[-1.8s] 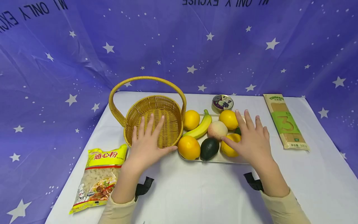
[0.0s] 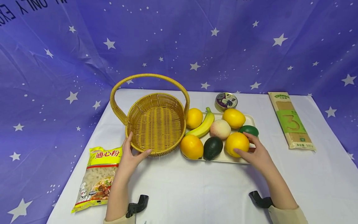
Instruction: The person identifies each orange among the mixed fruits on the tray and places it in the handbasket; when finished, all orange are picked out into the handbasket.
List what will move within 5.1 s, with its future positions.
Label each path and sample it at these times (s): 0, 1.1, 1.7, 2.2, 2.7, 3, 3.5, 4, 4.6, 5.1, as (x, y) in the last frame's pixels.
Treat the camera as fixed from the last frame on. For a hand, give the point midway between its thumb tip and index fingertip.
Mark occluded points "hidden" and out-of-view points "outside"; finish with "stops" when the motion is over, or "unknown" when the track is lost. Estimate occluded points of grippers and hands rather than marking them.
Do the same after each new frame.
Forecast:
orange: (237, 144) (233, 136) (202, 126) (168, 127) (148, 135) (146, 138) stops
right hand: (239, 140) (236, 133) (203, 124) (166, 125) (145, 132) (142, 135) (144, 135) (157, 121) (220, 96) (240, 104)

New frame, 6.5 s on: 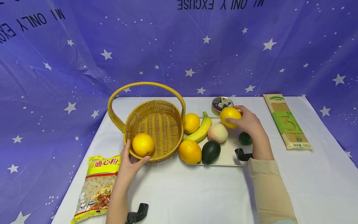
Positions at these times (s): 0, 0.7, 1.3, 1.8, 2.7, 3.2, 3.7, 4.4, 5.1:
yellow oval orange: (230, 117) (210, 115) (176, 121) (153, 124) (148, 124) (143, 124) stops
right hand: (230, 112) (208, 109) (175, 116) (150, 118) (146, 119) (144, 122) (170, 119) (188, 140) (183, 148)

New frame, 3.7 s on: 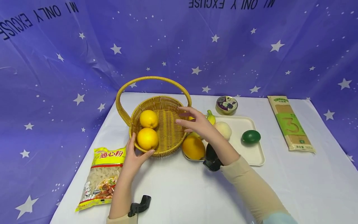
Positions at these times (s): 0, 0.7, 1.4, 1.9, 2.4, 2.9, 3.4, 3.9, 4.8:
darker orange: (194, 147) (194, 147) (193, 148) (196, 147) (185, 136) (165, 131) (162, 135) (164, 138) (167, 139)
right hand: (176, 114) (193, 136) (188, 144) (191, 143) (184, 130) (163, 124) (158, 130) (159, 131) (163, 131)

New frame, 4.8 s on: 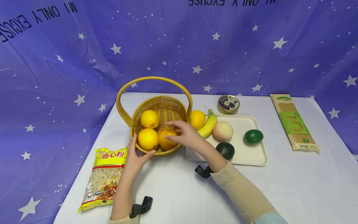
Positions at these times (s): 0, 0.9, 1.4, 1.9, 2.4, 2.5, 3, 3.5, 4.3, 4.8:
right hand: (164, 131) (213, 110) (230, 116) (225, 125) (221, 126) stops

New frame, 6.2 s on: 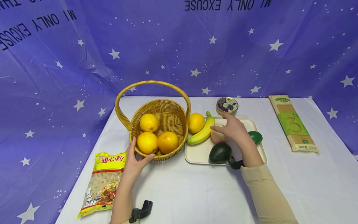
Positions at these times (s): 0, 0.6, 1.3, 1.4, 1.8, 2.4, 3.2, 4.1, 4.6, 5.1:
orange: (196, 123) (196, 123) (195, 123) (194, 123) (193, 122) (194, 121) (200, 117) (177, 123) (165, 120) (165, 122)
dark green avocado: (220, 153) (214, 152) (210, 148) (210, 147) (207, 146) (207, 146) (211, 147) stops
right hand: (215, 119) (204, 117) (193, 119) (192, 119) (191, 119) (191, 120) (197, 114) (174, 119) (162, 117) (161, 119)

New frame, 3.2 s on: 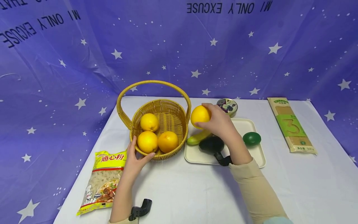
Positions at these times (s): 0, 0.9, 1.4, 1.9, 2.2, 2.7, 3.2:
orange: (200, 117) (178, 122) (166, 119) (165, 121) (165, 122) stops
right hand: (198, 114) (175, 118) (163, 116) (162, 118) stops

